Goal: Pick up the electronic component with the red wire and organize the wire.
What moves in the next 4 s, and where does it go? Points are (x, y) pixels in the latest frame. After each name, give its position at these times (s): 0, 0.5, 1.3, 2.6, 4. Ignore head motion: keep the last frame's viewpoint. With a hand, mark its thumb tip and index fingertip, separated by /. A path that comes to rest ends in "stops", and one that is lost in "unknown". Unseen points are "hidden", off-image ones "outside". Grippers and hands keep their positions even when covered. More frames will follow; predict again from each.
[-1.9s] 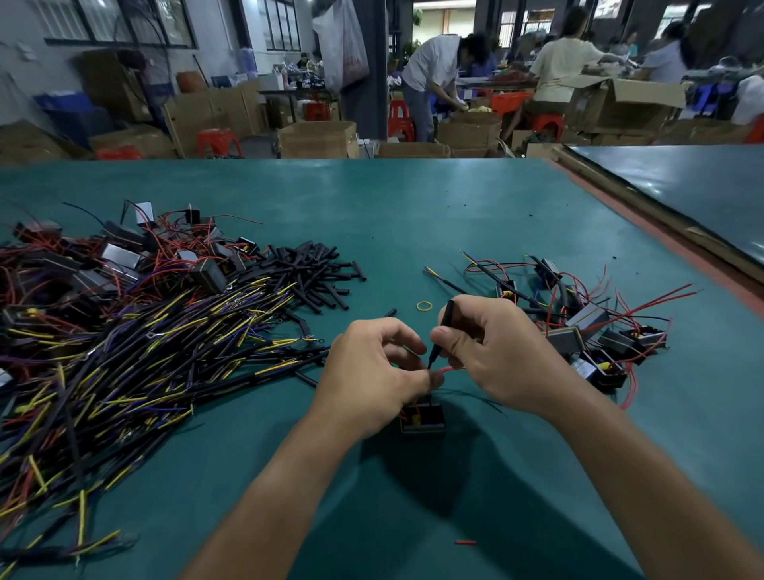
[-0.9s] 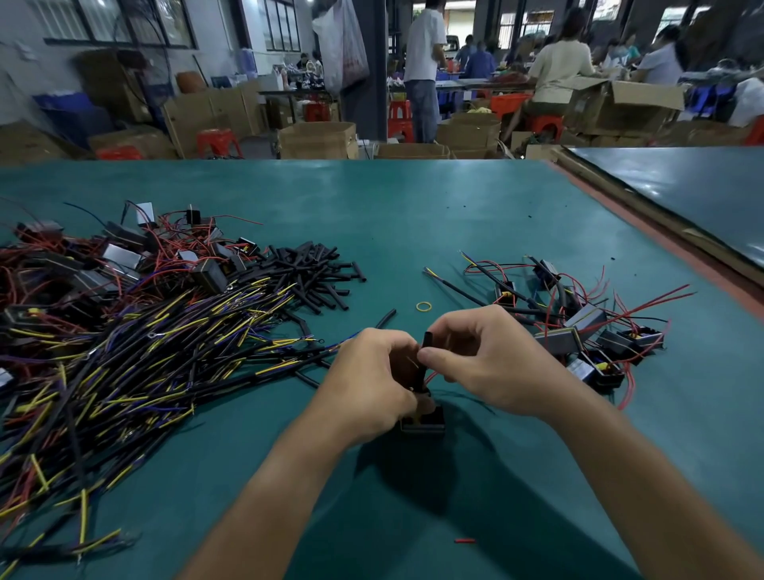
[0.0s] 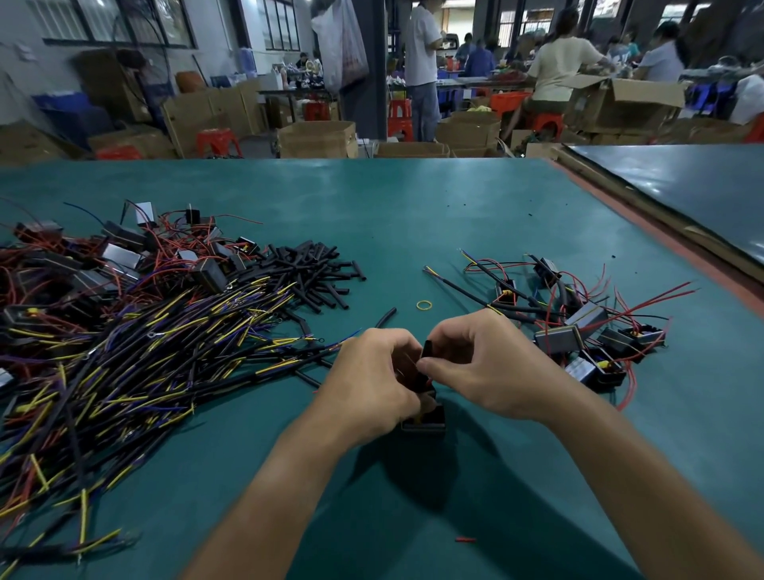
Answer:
black electronic component with red wires: (424, 417) (423, 418) (424, 424) (424, 415) (445, 418)
left hand: (433, 407)/(425, 375) (432, 397)/(409, 387) (448, 391)/(419, 392) (419, 374)/(417, 354) (453, 381)/(440, 395)
right hand: (418, 361)/(434, 375) (422, 342)/(426, 353) (431, 337)/(437, 354) (430, 332)/(436, 347) (433, 332)/(435, 342)

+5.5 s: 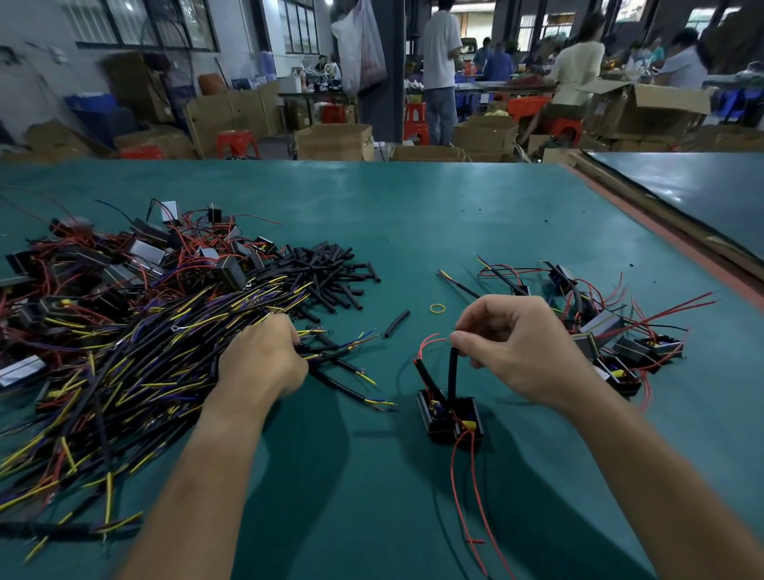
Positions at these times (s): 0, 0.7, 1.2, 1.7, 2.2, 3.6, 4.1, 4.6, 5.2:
black-sleeved cable with yellow and purple wires: (286, 343) (341, 336) (347, 352) (326, 370) (282, 338) (359, 307) (405, 258) (429, 341) (451, 284)
left hand: (285, 357)/(296, 340) (371, 321)/(371, 316) (369, 306)/(376, 308) (355, 332)/(355, 322) (315, 314)/(319, 300) (397, 296)/(408, 285) (398, 303)/(414, 295) (436, 347)/(426, 336) (437, 344)/(417, 324)
right hand: (450, 336)/(458, 339) (448, 337)/(452, 341) (447, 339)/(453, 348) (447, 338)/(450, 342) (445, 338)/(450, 345) (451, 337)/(458, 338) (447, 324)/(441, 334) (430, 332)/(431, 335) (429, 329)/(436, 338)

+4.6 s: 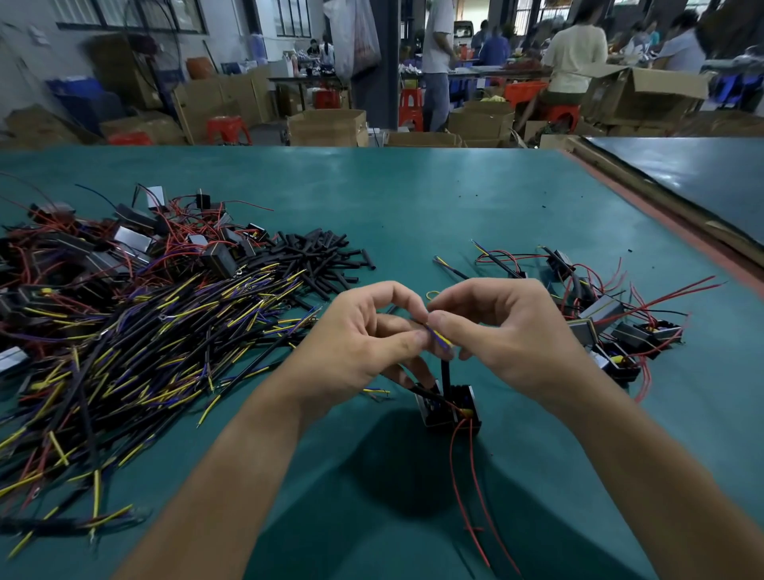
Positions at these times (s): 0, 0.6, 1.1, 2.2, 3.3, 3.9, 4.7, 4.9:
short black sleeve tube: (445, 373) (445, 373) (445, 373) (445, 373) (464, 364) stops
black-sleeved cable with yellow and purple wires: (424, 326) (447, 267) (469, 268) (522, 242) (545, 253) (533, 260) (520, 277) (517, 273)
left hand: (431, 333)/(421, 322) (432, 330)/(412, 310) (424, 333)/(424, 320) (401, 305)/(392, 307) (439, 340)/(460, 340) (451, 343)/(470, 344) (442, 330)/(453, 338) (443, 332)/(453, 340)
right hand: (425, 317)/(426, 320) (424, 315)/(432, 324) (434, 318)/(438, 335) (473, 269)/(457, 289) (475, 270)/(478, 284) (468, 288)/(473, 296) (457, 309)/(454, 308) (453, 309)/(455, 318)

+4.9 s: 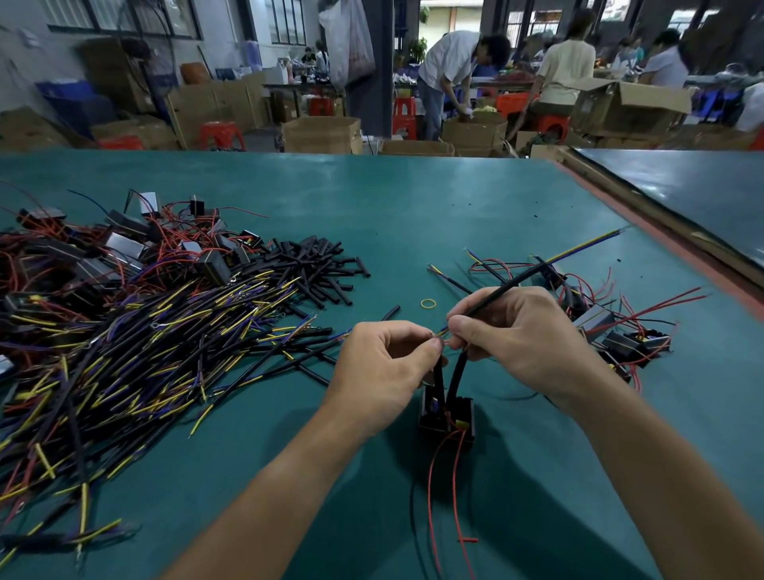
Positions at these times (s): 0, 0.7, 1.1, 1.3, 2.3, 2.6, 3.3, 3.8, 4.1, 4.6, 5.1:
black-sleeved cable with yellow and purple wires: (511, 285) (511, 274) (510, 275) (502, 275) (495, 268) (494, 269) (489, 269) (503, 264) (500, 265) (503, 264) (506, 265)
left hand: (437, 342)/(447, 351) (449, 348)/(448, 353) (451, 348)/(443, 352) (456, 351)/(449, 351) (437, 345)/(433, 347) (437, 344)/(437, 352) (447, 347)/(445, 350) (446, 353)/(436, 353) (452, 364)/(441, 353) (457, 362)/(444, 356) (454, 352)/(449, 347)
right hand: (448, 320)/(449, 329) (450, 320)/(458, 332) (449, 321)/(454, 334) (450, 321)/(458, 337) (446, 311)/(449, 335) (446, 314)/(447, 337) (453, 308)/(447, 342) (455, 313)/(453, 333) (458, 316)/(460, 334) (451, 330)/(452, 333) (450, 338)/(456, 334)

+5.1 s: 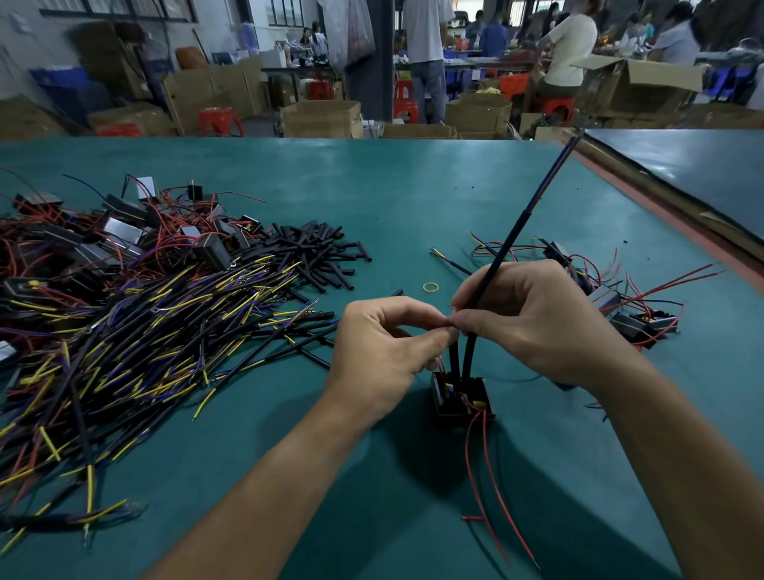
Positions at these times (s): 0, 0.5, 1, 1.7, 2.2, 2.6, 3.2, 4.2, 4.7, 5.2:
black-sleeved cable with yellow and purple wires: (509, 243) (543, 276) (554, 258) (529, 244) (517, 244) (503, 245) (508, 247) (495, 255) (505, 258) (513, 251)
left hand: (455, 331)/(450, 326) (455, 328)/(447, 338) (471, 330)/(458, 330) (469, 324)/(463, 328) (458, 328)/(459, 330) (470, 329)/(445, 335) (463, 333)/(455, 335) (473, 342)/(467, 328) (465, 333)/(463, 336) (459, 320)/(457, 331)
right hand: (452, 317)/(458, 313) (451, 321)/(455, 322) (455, 314)/(463, 306) (447, 310)/(465, 308) (451, 309)/(459, 319) (455, 326)/(456, 333) (453, 322)/(464, 335) (464, 315)/(471, 341) (458, 316)/(470, 341) (456, 309)/(460, 319)

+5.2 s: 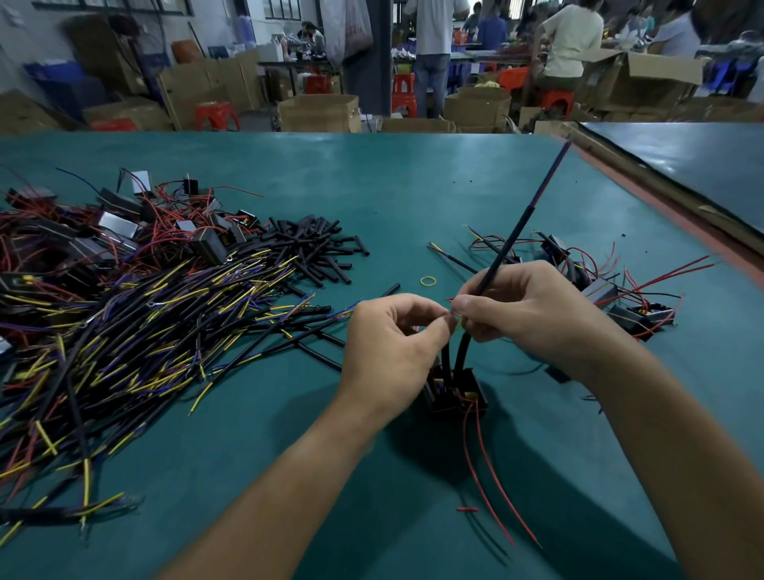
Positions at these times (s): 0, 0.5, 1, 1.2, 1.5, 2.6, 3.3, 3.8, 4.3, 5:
black-sleeved cable with yellow and purple wires: (509, 243) (510, 239) (491, 244) (455, 238) (444, 237) (424, 238) (431, 235) (423, 239) (407, 244) (397, 259)
left hand: (455, 312)/(453, 323) (461, 323)/(466, 324) (448, 311)/(448, 325) (452, 317)/(452, 325) (462, 325)/(465, 320) (440, 313)/(440, 311) (446, 315)/(448, 313) (445, 316)/(445, 315) (439, 301)/(436, 306) (434, 311)/(438, 325)
right hand: (453, 301)/(455, 311) (461, 304)/(463, 316) (460, 304)/(452, 290) (452, 303)/(441, 303) (449, 300)/(450, 302) (444, 320)/(449, 320) (447, 319)/(448, 321) (446, 317)/(448, 320) (443, 314)/(446, 316) (436, 315)/(445, 325)

